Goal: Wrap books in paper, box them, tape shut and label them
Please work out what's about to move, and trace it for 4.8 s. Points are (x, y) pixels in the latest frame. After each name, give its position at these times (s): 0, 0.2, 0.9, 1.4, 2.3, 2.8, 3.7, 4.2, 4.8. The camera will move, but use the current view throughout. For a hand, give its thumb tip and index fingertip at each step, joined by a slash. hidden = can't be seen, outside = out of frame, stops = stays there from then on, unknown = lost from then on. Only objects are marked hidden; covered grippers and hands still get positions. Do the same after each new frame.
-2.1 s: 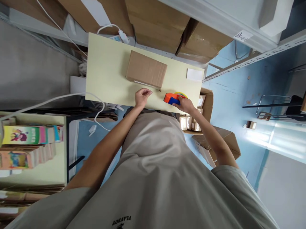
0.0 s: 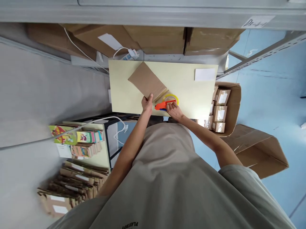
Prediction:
small brown cardboard box: (147, 82) (148, 81) (144, 84) (141, 86) (143, 91) (143, 93) (143, 93) (133, 94) (133, 94)
orange and blue tape dispenser: (166, 104) (168, 104) (178, 84) (155, 102) (171, 97) (169, 108) (172, 85) (168, 70) outside
right hand: (168, 108)/(167, 106) (166, 110)/(168, 106) (176, 92)/(176, 85) (153, 106)/(151, 105) (169, 102)/(171, 96) (171, 112)/(170, 108) (167, 90)/(170, 88) (163, 75)/(173, 73) outside

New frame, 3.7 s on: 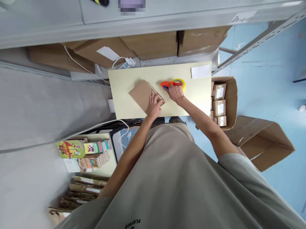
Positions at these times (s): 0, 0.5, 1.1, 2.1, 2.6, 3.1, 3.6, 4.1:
small brown cardboard box: (145, 96) (139, 96) (139, 96) (152, 92) (159, 91) (158, 91) (163, 84) (164, 82)
orange and blue tape dispenser: (172, 85) (168, 70) outside outside stops
left hand: (160, 109)/(164, 103) (171, 89)/(165, 71) (174, 28)/(179, 14) (144, 78)/(139, 79) (147, 94)/(146, 93) (149, 92)/(146, 98) (151, 99)/(152, 94) (161, 85)/(160, 79)
right hand: (168, 90)/(170, 88) (164, 75)/(172, 72) outside (170, 96)/(164, 97) unknown

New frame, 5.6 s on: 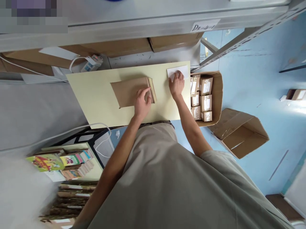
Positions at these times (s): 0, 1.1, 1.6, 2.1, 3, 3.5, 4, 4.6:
white adhesive label: (177, 73) (196, 67) (197, 67) (194, 70) (180, 92) (103, 122) (27, 139) outside
left hand: (150, 95)/(151, 88) (174, 85)/(178, 76) (188, 78)/(189, 68) (189, 73)/(188, 70) (162, 95)/(165, 99) (105, 125)/(109, 126) (46, 143)/(61, 139) (22, 153)/(38, 148)
right hand: (168, 77)/(173, 72) (199, 62)/(198, 66) (204, 58)/(205, 63) (201, 64)/(199, 70) (195, 86)/(188, 96) (107, 112)/(124, 118) (45, 145)/(73, 133) (13, 152)/(49, 140)

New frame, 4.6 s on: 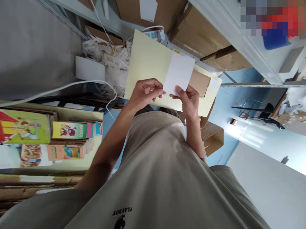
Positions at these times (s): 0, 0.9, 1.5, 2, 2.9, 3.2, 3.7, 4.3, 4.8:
white adhesive label: (179, 74) (152, 87) (153, 92) (179, 95) (215, 93) (211, 92) (203, 92) (192, 83) (190, 82)
white label backing paper: hidden hidden (137, 84) (63, 50) hidden hidden hidden hidden hidden
left hand: (166, 90)/(161, 92) (158, 100)/(158, 100) (143, 86)/(140, 86) (109, 40)/(79, 6) (216, 90)/(203, 91) (218, 89)/(206, 91) (203, 88)/(195, 90) (187, 77)/(185, 78) (184, 76)/(183, 77)
right hand: (177, 86)/(173, 89) (157, 99)/(159, 99) (161, 96)/(165, 100) (187, 101)/(185, 104) (221, 95)/(214, 95) (216, 92)/(212, 95) (211, 94)/(206, 96) (200, 84)/(197, 87) (200, 83)/(196, 86)

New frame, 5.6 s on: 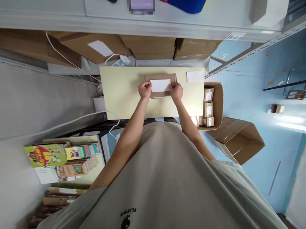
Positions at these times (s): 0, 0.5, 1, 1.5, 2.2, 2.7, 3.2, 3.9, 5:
small brown cardboard box: (161, 85) (161, 85) (161, 85) (161, 85) (161, 86) (160, 85) (172, 101) (180, 111) (227, 106)
white adhesive label: (160, 85) (159, 86) (158, 85) (161, 85) (160, 86) (158, 85) (171, 93) hidden hidden
left hand: (151, 83)/(151, 83) (151, 83)/(151, 84) (151, 83)/(151, 84) (151, 83)/(151, 84) (151, 89)/(145, 87) unknown
right hand: (170, 84)/(171, 86) (168, 80)/(165, 81) (159, 80)/(156, 82) (155, 82)/(152, 84) (150, 80)/(153, 82) (174, 90)/(175, 88) (184, 106)/(183, 104) (189, 112)/(189, 114) (225, 115)/(217, 117)

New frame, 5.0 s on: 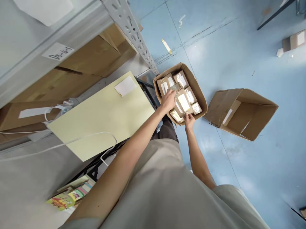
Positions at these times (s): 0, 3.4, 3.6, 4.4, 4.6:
small brown cardboard box: (181, 101) (171, 80) (172, 81) (172, 81) hidden
left hand: (177, 97)/(179, 90) (170, 88)/(168, 82) (171, 95)/(170, 90) (104, 163)/(97, 156) (83, 196)/(76, 191)

